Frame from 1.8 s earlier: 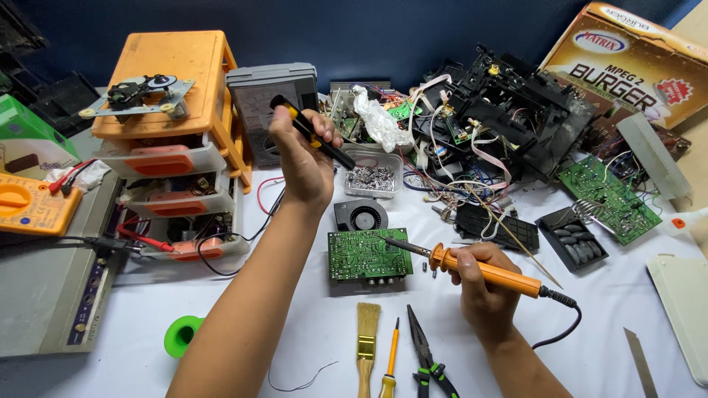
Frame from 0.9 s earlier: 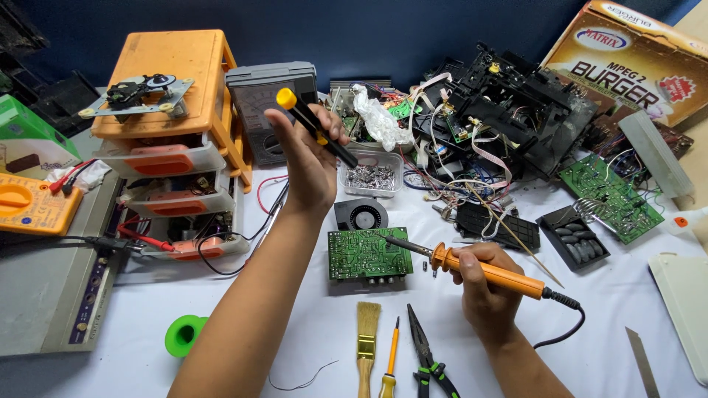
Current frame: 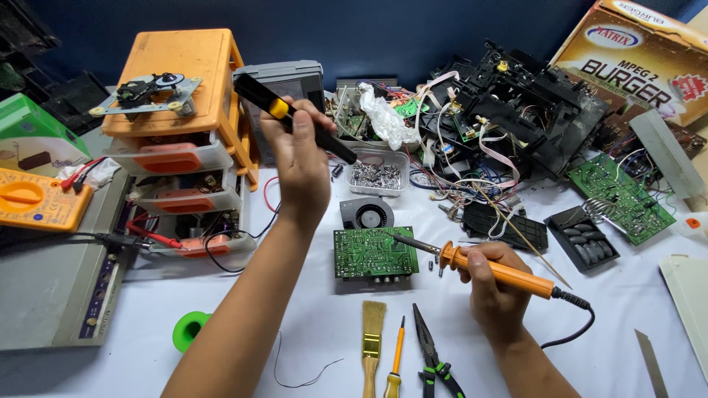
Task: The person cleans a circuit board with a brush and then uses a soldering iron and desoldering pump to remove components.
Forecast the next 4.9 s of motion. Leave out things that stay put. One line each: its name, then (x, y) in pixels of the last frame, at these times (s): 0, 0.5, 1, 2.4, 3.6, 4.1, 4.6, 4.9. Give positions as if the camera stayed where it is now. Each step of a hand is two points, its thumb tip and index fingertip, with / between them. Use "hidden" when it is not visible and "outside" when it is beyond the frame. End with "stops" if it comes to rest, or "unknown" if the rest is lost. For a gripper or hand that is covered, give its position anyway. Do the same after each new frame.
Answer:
black and yellow desoldering pump: (297, 119) (276, 205) (286, 228) (306, 232) stops
orange soldering iron: (486, 269) (493, 248) (486, 252) (468, 261) stops
left hand: (301, 118)/(298, 107) (252, 212)/(265, 175) (280, 240)/(287, 205) (307, 246)/(312, 212) (302, 244)/(311, 211) (302, 243)/(311, 210) (303, 243)/(310, 210) (303, 243)/(307, 204)
right hand: (476, 253)/(465, 258) (479, 243)/(472, 231) (474, 244)/(464, 239) (459, 252)/(449, 251) stops

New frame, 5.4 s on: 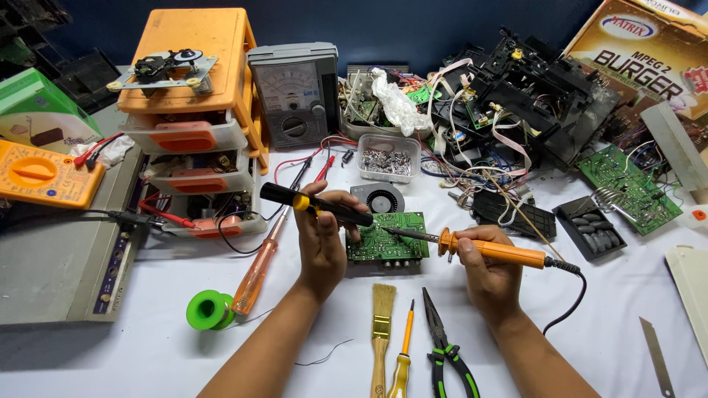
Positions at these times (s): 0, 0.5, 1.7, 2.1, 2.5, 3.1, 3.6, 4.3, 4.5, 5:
black and yellow desoldering pump: (317, 205) (330, 188) (344, 195) (333, 182) (338, 126) (357, 109) (351, 105) (357, 111) (354, 109) (330, 100)
orange soldering iron: (478, 248) (478, 249) (479, 248) (493, 244) stops
left hand: (317, 218)/(326, 186) (334, 197)/(339, 168) (356, 206)/(360, 184) (343, 192)/(339, 161) (296, 114)/(347, 124) (351, 95)/(362, 102) (364, 98)/(361, 85) (323, 84)/(360, 109) (350, 91)/(363, 98) (342, 105)/(330, 73)
right hand: (468, 239)/(459, 237) (468, 238)/(459, 236) (468, 237)/(460, 234) (482, 236)/(473, 235) stops

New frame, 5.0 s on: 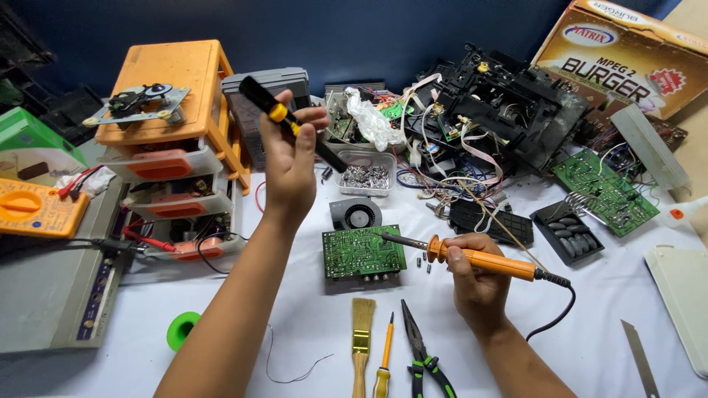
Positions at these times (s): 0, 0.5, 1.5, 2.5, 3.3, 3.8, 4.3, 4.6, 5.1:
black and yellow desoldering pump: (293, 125) (275, 214) (300, 236) (299, 234) (297, 234) (293, 233) (295, 234) stops
orange soldering iron: (468, 256) (458, 259) (454, 262) stops
left hand: (304, 129)/(292, 99) (279, 226)/(283, 197) (306, 248)/(319, 230) (307, 245)/(319, 228) (302, 246)/(315, 227) (296, 243)/(304, 219) (301, 245)/(304, 217) (299, 248)/(304, 219) (307, 250)/(313, 221)
right hand: (456, 249)/(449, 247) (448, 251)/(440, 249) (443, 251)/(437, 251) stops

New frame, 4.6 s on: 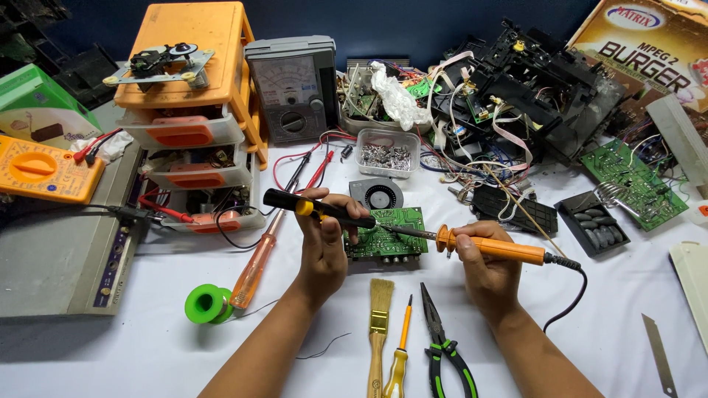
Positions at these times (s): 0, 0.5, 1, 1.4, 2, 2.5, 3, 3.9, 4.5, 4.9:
black and yellow desoldering pump: (320, 209) (325, 210) (329, 210) (309, 194) (344, 114) (354, 110) (323, 112) (323, 194) stops
orange soldering iron: (477, 243) (477, 244) (477, 243) (491, 239) (492, 239) (493, 241) (492, 239) (482, 245) stops
left hand: (323, 222)/(328, 194) (332, 225)/(337, 195) (335, 224)/(343, 200) (316, 205)/(313, 173) (290, 95)/(351, 120) (349, 99)/(357, 109) (331, 115)/(338, 104) (334, 203)/(337, 185) stops
right hand: (465, 236)/(456, 234) (466, 233)/(456, 231) (466, 235)/(456, 233) (481, 231)/(470, 228) (482, 232)/(474, 230) (481, 232)/(474, 230) (481, 232)/(473, 230) (470, 236)/(463, 235) stops

